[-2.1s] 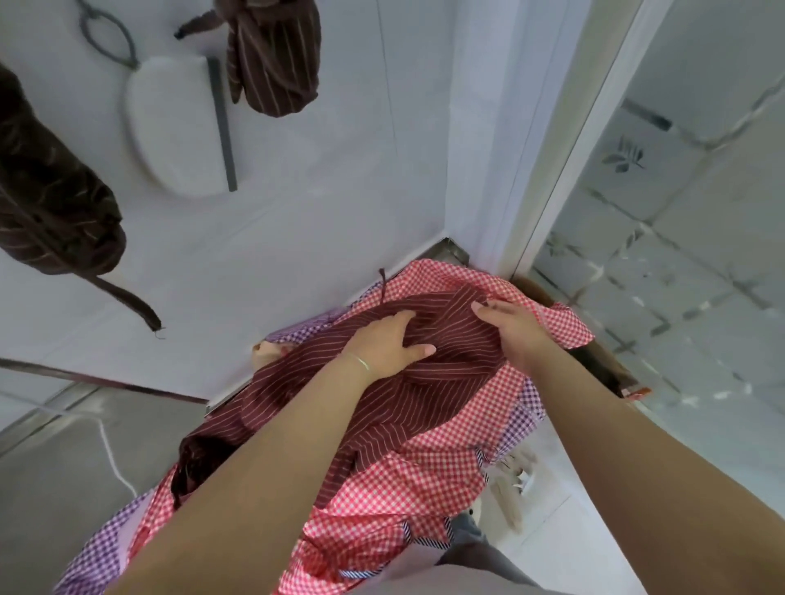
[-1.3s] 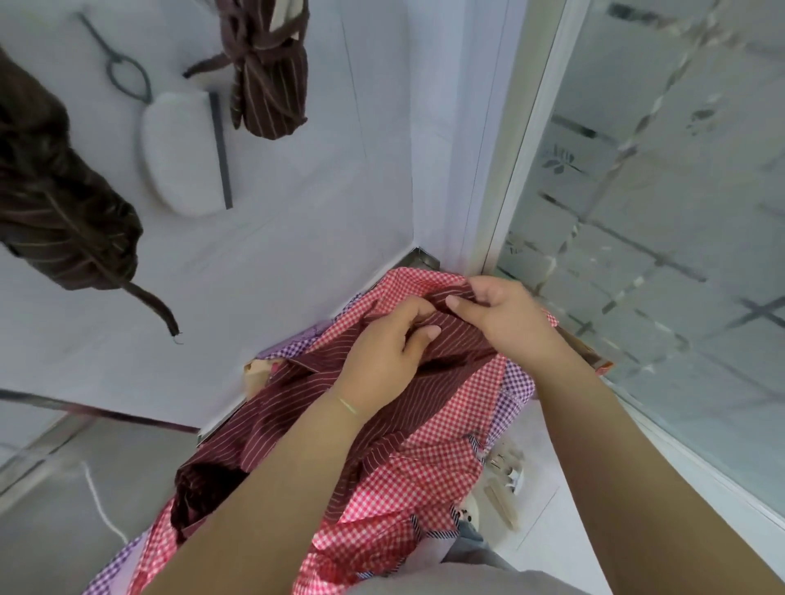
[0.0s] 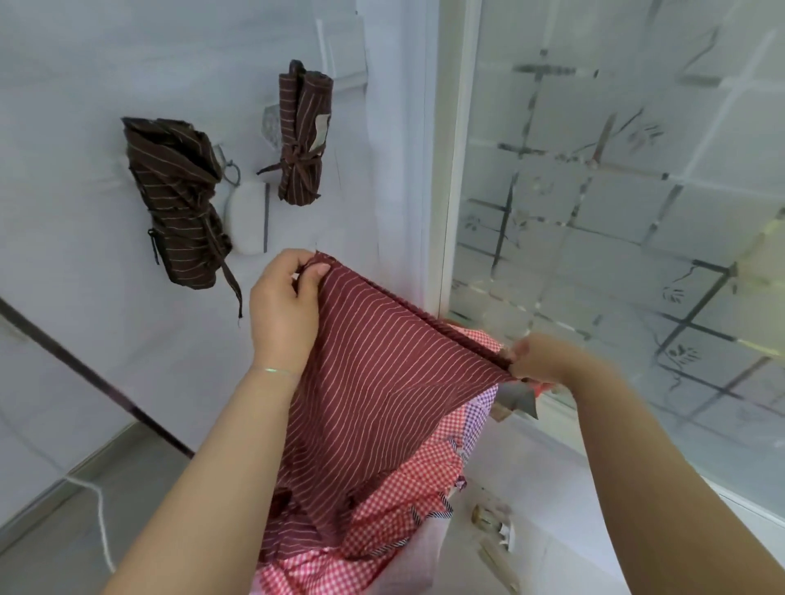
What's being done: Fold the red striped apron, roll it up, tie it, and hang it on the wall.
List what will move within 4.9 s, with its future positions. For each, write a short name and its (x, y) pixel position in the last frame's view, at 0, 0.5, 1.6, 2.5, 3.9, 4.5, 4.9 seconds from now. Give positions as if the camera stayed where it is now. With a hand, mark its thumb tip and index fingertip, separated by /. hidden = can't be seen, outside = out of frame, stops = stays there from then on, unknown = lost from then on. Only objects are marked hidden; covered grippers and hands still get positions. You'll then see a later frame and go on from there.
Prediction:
red striped apron: (368, 399) (485, 397) (547, 323) (505, 363) (409, 396) (404, 400) (400, 402)
left hand: (320, 262)/(326, 266) (496, 276)/(499, 281) (451, 315)/(423, 335) (436, 330)/(410, 336) (335, 426)/(328, 432) (329, 416)/(326, 408) (250, 403)/(265, 387)
right hand: (521, 371)/(512, 374) (492, 287)/(483, 283) (711, 145)/(706, 158) (633, 217)/(634, 234) (385, 447)/(386, 408) stops

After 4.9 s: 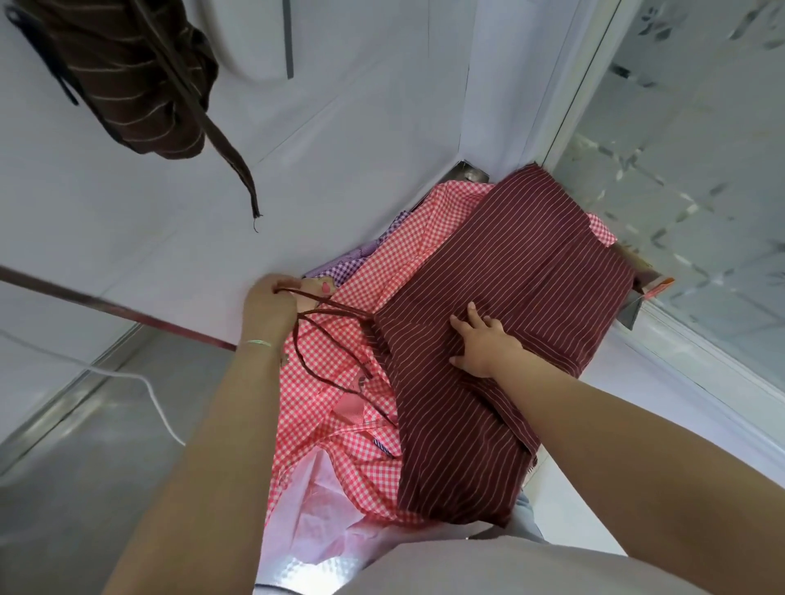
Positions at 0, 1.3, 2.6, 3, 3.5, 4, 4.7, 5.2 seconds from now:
red striped apron: (472, 313) (511, 340) (525, 331) (518, 353) (523, 390) (482, 453) (481, 440) (470, 411)
left hand: (287, 302)/(305, 282) (423, 355)/(414, 354) (410, 376)/(436, 380) (446, 514)/(434, 501) (432, 579)/(426, 557) outside outside/(384, 575) (220, 594)/(200, 583)
right hand: (452, 362)/(453, 315) (537, 398)/(517, 396) (523, 345)/(482, 351) (541, 343)/(484, 355) (523, 403)/(490, 411) (492, 506)/(468, 496) (449, 570)/(435, 567) (419, 565)/(423, 554)

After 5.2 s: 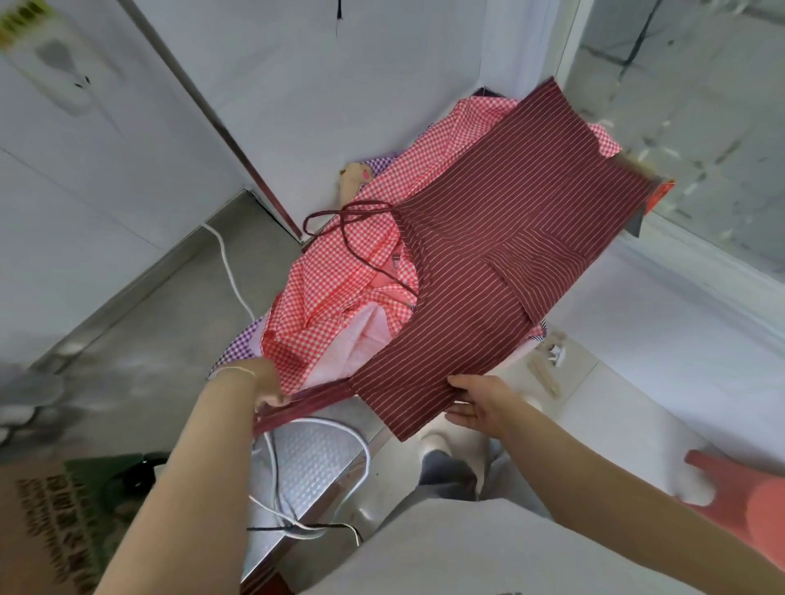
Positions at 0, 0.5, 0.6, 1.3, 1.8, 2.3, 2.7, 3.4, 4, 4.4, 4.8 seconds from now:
red striped apron: (491, 252) (500, 233) (500, 235) (499, 218) (491, 232) (475, 226) (473, 219) (488, 218) (478, 205) (482, 217) (477, 219)
left hand: (284, 393)/(266, 391) (474, 356)/(474, 342) (447, 347)/(464, 348) (408, 298)/(415, 299) (394, 290)/(391, 300) (349, 219)/(347, 225) (358, 201)/(350, 200) (452, 193)/(425, 200) (455, 252)/(464, 220) (461, 211)/(432, 203) (402, 263)/(390, 267)
right hand: (447, 381)/(449, 383) (458, 377)/(436, 350) (477, 343)/(461, 339) (565, 226)/(566, 229) (595, 214)/(610, 215) (545, 175)/(549, 166) (541, 169)/(547, 166) (545, 153)/(543, 160) (599, 169)/(590, 152) (502, 224)/(499, 183) (501, 235)/(498, 187)

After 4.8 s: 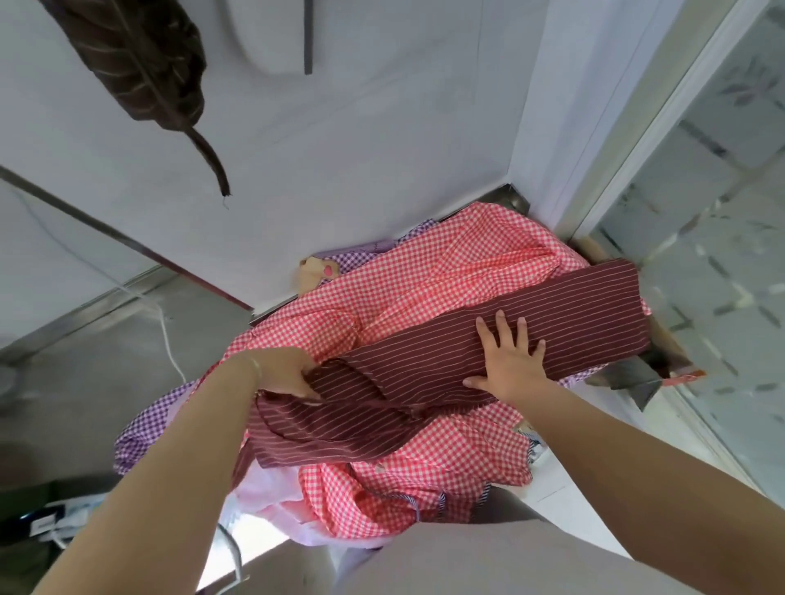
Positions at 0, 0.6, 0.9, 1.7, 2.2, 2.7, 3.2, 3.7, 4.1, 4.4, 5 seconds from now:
red striped apron: (435, 359) (402, 373) (403, 382) (398, 388) (397, 388) (485, 356) (494, 344) (500, 349) (505, 347) stops
left hand: (322, 400)/(315, 393) (287, 414)/(279, 399) (289, 404)/(289, 406) (271, 408)/(262, 411) (264, 391)/(268, 412) (446, 310)/(448, 344) (382, 350)/(385, 344) (391, 342)/(380, 334) (445, 424)/(441, 350) (448, 428)/(449, 353) (435, 440)/(457, 379)
right hand: (462, 380)/(482, 317) (422, 375)/(447, 391) (383, 436)/(382, 450) (410, 482)/(435, 459) (341, 509)/(339, 482) (508, 379)/(483, 374) (491, 387)/(489, 390) (510, 392)/(500, 409) (488, 384)/(467, 404) (636, 320)/(616, 328) (583, 322)/(579, 322)

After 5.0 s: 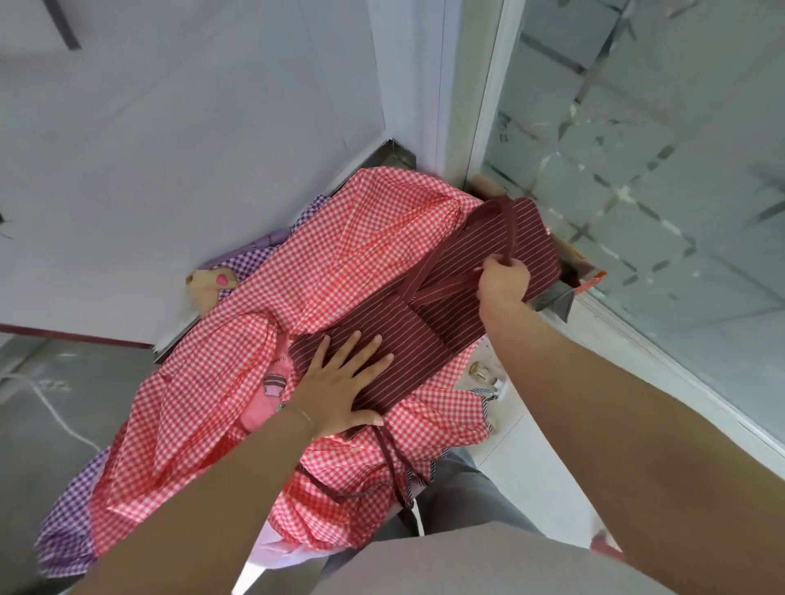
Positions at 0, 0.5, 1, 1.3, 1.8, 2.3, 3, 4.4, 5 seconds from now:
red striped apron: (429, 304) (433, 310) (427, 297) (429, 297) (430, 301) (377, 340) (356, 349) (379, 342) (376, 341)
left hand: (383, 417)/(389, 350) (372, 387)/(368, 360) (449, 335)/(441, 279) (448, 336)/(440, 281) (462, 323)/(450, 293) (316, 344)/(297, 340) (330, 359)/(332, 378) (356, 430)/(361, 391) (355, 417)/(354, 390)
right hand: (490, 259)/(488, 260) (562, 252)/(546, 249) (531, 228)/(541, 243) (520, 239)/(526, 250) (514, 229)/(517, 224) (318, 413)/(312, 375) (404, 330)/(415, 306) (385, 429)/(388, 384) (399, 414)/(396, 396)

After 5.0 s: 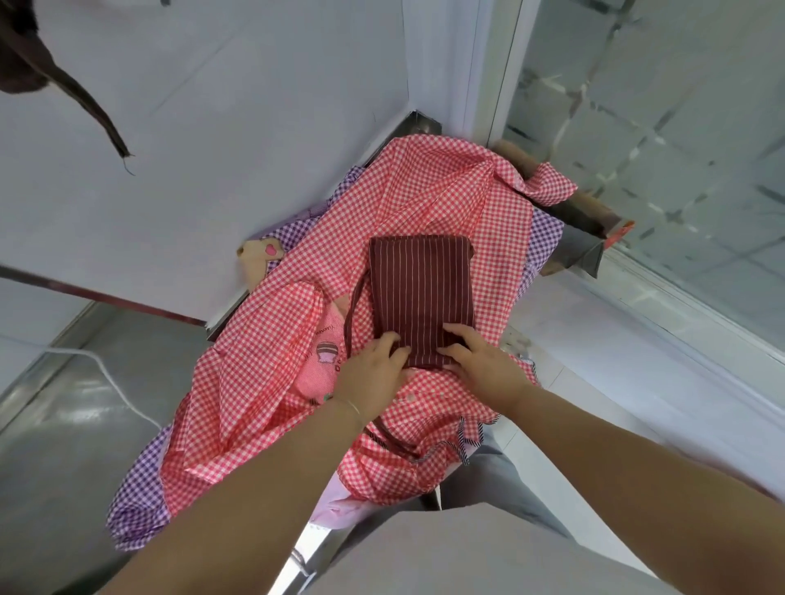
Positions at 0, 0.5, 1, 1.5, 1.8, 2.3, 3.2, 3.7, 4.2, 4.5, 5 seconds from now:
red striped apron: (421, 301) (420, 293) (421, 292) (421, 284) (420, 276) (419, 275) (416, 261) (386, 225) (373, 175) (363, 124) (340, 128)
left hand: (408, 372)/(403, 349) (391, 327)/(392, 328) (389, 323)/(385, 325) (395, 336)/(400, 327) (392, 299)/(384, 297) (395, 316)/(403, 303) (384, 268)/(373, 279) (383, 227)/(407, 228) (371, 137)/(369, 131) (381, 135)/(354, 112) (313, 89)/(361, 100)
right hand: (450, 368)/(444, 351) (443, 320)/(453, 321) (441, 347)/(428, 334) (439, 326)/(434, 317) (441, 301)/(444, 288) (448, 325)/(447, 307) (443, 283)/(432, 264) (414, 234)/(401, 225) (389, 157)/(367, 178) (388, 118)/(343, 140) (345, 119)/(318, 159)

